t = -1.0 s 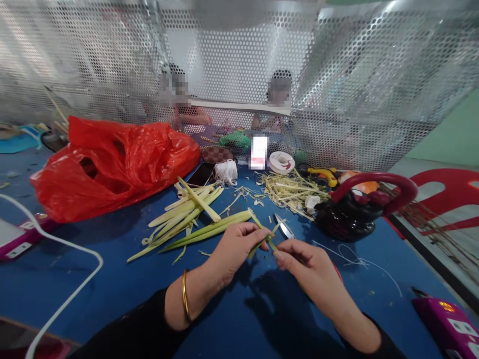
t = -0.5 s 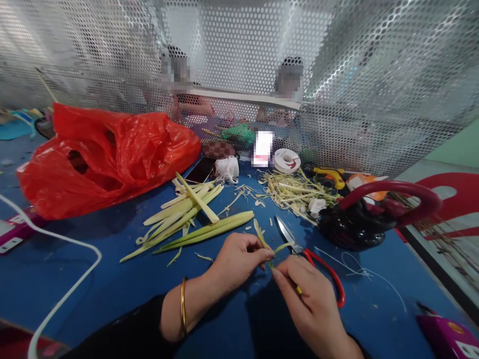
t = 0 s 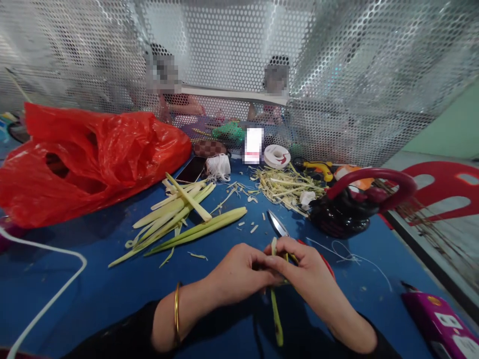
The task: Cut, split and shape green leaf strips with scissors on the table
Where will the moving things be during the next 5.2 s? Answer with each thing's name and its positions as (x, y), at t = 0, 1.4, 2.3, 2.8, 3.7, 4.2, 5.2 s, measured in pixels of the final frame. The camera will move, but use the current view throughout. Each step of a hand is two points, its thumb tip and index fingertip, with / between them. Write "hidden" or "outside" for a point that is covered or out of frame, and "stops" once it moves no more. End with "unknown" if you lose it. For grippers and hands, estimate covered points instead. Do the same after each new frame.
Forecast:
woven green leaf strip piece: (272, 271) (263, 248) (263, 243) (264, 248) (266, 247) (266, 245) (270, 254)
left hand: (283, 277)/(279, 289) (269, 239)/(265, 247) (271, 237)/(265, 247) (272, 240)/(264, 252) (269, 231)/(264, 257) (269, 238)/(266, 242) (275, 251)/(269, 250)

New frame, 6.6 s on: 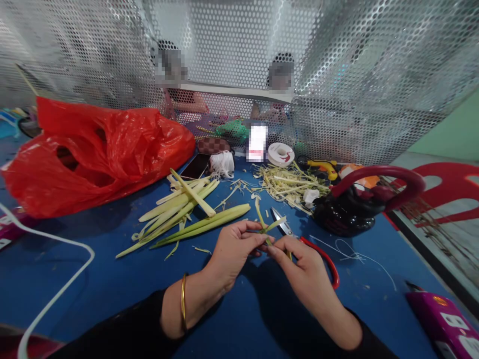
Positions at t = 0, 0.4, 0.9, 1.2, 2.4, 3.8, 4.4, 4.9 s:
woven green leaf strip piece: (266, 236) (266, 237) (261, 235) (266, 237) (273, 264) (269, 239) (275, 244) (271, 240)
left hand: (271, 236)/(264, 231) (269, 237)/(264, 232) (267, 230)/(257, 228) (272, 240)/(262, 229) (277, 261)/(277, 271) (276, 245)/(278, 242) (278, 245)/(283, 244) (276, 242)/(275, 237)
right hand: (270, 246)/(275, 264) (273, 249)/(276, 266) (283, 247)/(283, 245) (267, 253)/(266, 260) (282, 243)/(283, 240) (269, 260)/(259, 256) (277, 240)/(280, 252) (280, 240)/(281, 242)

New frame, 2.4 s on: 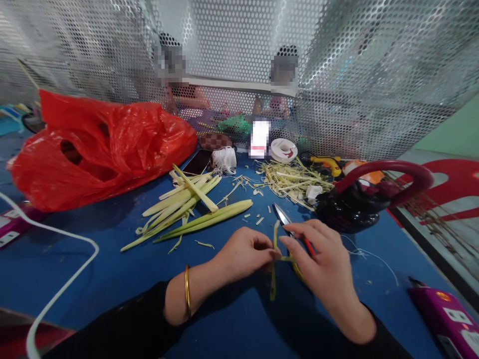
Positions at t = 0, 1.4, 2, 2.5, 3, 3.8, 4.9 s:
woven green leaf strip piece: (275, 257) (272, 233) (277, 238) (273, 234) (267, 225) (276, 242) (273, 233)
left hand: (279, 254)/(279, 265) (278, 239)/(281, 236) (280, 238)/(285, 238) (278, 236)/(277, 232) (270, 230)/(267, 226) (278, 249)/(287, 248) (283, 240)/(282, 233)
right hand: (285, 237)/(285, 235) (271, 253)/(261, 249) (279, 234)/(282, 246) (282, 234)/(284, 236) (285, 243)/(267, 236) (283, 236)/(282, 244) (279, 230)/(281, 242)

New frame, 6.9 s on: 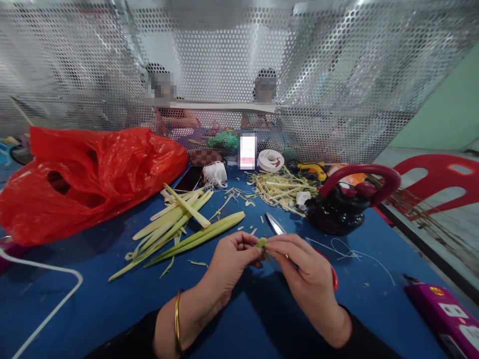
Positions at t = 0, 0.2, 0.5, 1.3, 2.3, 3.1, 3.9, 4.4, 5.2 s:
woven green leaf strip piece: (263, 243) (263, 242) (264, 244) (266, 245) (266, 246) (268, 261) (276, 276) (277, 280) (272, 263)
left hand: (267, 250)/(260, 245) (267, 249)/(258, 244) (271, 250)/(261, 246) (270, 251)/(260, 246) (269, 251)/(264, 248) (271, 268)/(269, 262) (283, 266)/(277, 273) (287, 286)/(281, 291) (280, 255)/(280, 271)
right hand: (274, 249)/(266, 249) (271, 245)/(272, 244) (272, 242)/(272, 243) (270, 248)/(271, 252) (271, 250)/(274, 238) (267, 251)/(270, 258) (270, 247)/(273, 257) (263, 257)/(271, 267) (270, 244)/(278, 256)

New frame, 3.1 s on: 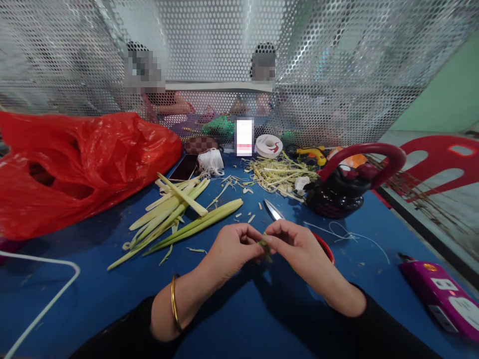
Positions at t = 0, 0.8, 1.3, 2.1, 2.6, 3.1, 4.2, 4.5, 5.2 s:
woven green leaf strip piece: (265, 246) (273, 260) (274, 263) (269, 248) (248, 220) (259, 228) (258, 229) (256, 228) (258, 232)
left hand: (268, 252)/(265, 247) (280, 251)/(274, 257) (283, 269)/(278, 273) (276, 240)/(277, 255) (256, 216)/(260, 219) (263, 222)/(267, 221) (257, 216)/(264, 217) (255, 216)/(261, 217) (265, 228)/(267, 225)
right hand: (264, 237)/(267, 243) (267, 233)/(270, 242) (260, 242)/(268, 251) (267, 229)/(275, 240) (264, 233)/(268, 245) (257, 239)/(267, 261) (263, 244)/(274, 258) (263, 246)/(273, 258) (267, 232)/(269, 236)

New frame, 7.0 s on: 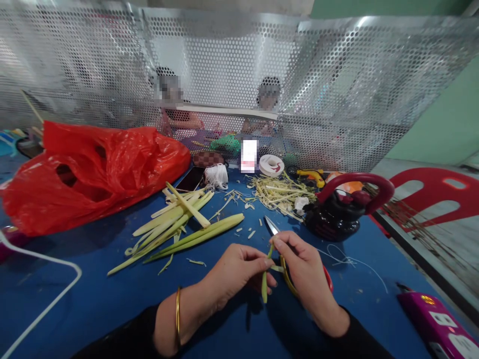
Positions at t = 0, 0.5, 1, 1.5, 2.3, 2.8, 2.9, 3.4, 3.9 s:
woven green leaf strip piece: (267, 264) (257, 242) (257, 243) (254, 238) (266, 257) (267, 261) (267, 256) (267, 261) (266, 267)
left hand: (276, 257)/(275, 269) (264, 247)/(262, 238) (264, 248)/(260, 238) (261, 240)/(257, 235) (272, 258)/(270, 257) (273, 262)/(270, 262) (273, 262)/(272, 254) (271, 266)/(273, 265) (275, 268)/(272, 269)
right hand: (274, 239)/(274, 244) (257, 259)/(265, 276) (256, 261)/(264, 279) (267, 246)/(268, 253) (270, 243)/(270, 247) (270, 243)/(273, 255) (272, 240)/(275, 250) (265, 253)/(260, 255) (266, 255)/(268, 260)

